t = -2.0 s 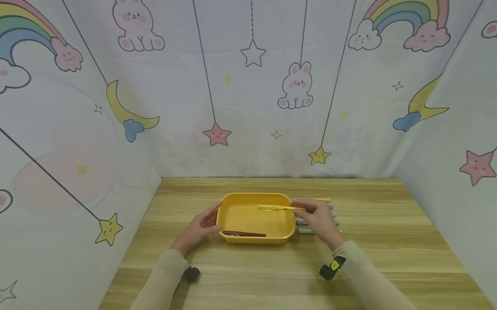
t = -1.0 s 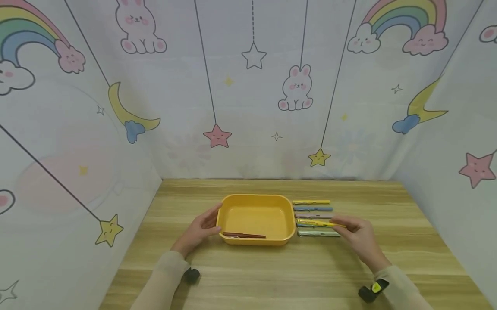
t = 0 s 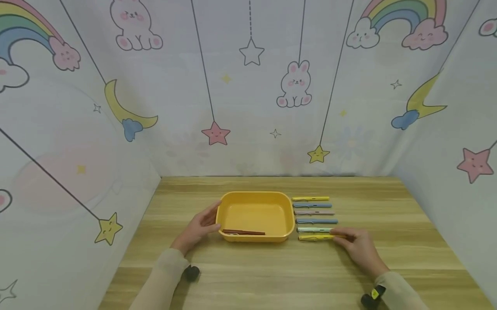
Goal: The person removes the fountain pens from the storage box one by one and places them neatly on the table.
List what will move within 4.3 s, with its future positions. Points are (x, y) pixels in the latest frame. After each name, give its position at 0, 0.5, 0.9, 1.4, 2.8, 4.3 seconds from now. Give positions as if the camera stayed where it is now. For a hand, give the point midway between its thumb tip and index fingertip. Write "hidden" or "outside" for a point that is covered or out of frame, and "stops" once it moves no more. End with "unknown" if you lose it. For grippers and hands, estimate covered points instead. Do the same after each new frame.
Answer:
right hand: (325, 233) (323, 236) (323, 237) (323, 237) (263, 209) (247, 227)

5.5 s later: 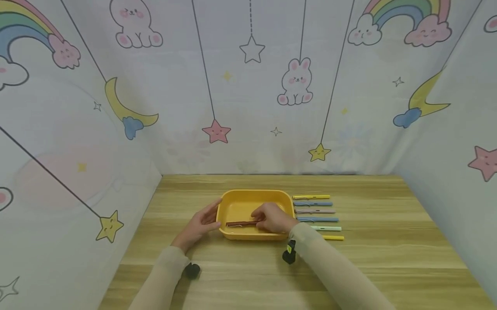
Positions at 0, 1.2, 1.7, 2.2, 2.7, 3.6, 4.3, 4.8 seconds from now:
dark red fountain pen: (248, 223) (247, 207) (259, 208) (274, 213) (291, 217) (321, 236) (323, 250) (322, 249)
right hand: (249, 219) (253, 203) (265, 204) (280, 210) (297, 215) (326, 235) (327, 246) (326, 243)

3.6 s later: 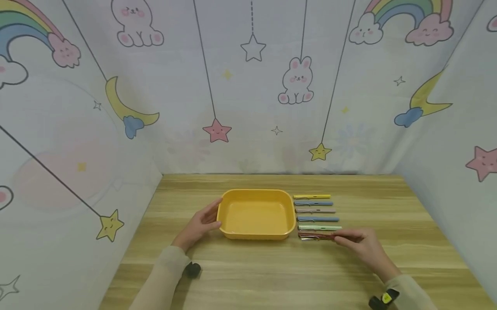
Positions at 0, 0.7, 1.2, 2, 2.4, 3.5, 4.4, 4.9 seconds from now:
dark red fountain pen: (322, 236) (324, 249) (323, 249) (324, 247) (323, 247) (341, 248) stops
right hand: (327, 234) (328, 246) (327, 243) (327, 242) (327, 242) (307, 219) (258, 211) (249, 225)

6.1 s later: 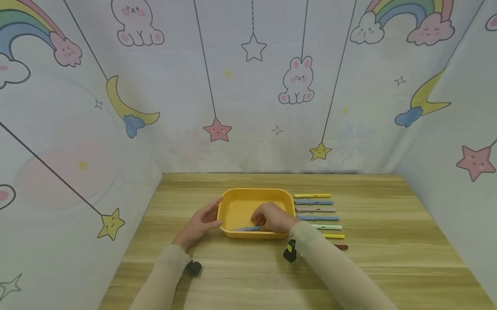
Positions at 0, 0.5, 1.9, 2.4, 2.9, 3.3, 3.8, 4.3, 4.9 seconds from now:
blue fountain pen: (255, 229) (251, 224) (260, 209) (272, 207) (288, 218) (306, 228) (324, 249) (326, 259) (327, 257)
right hand: (251, 223) (249, 218) (261, 207) (274, 205) (292, 215) (309, 227) (325, 247) (328, 257) (329, 255)

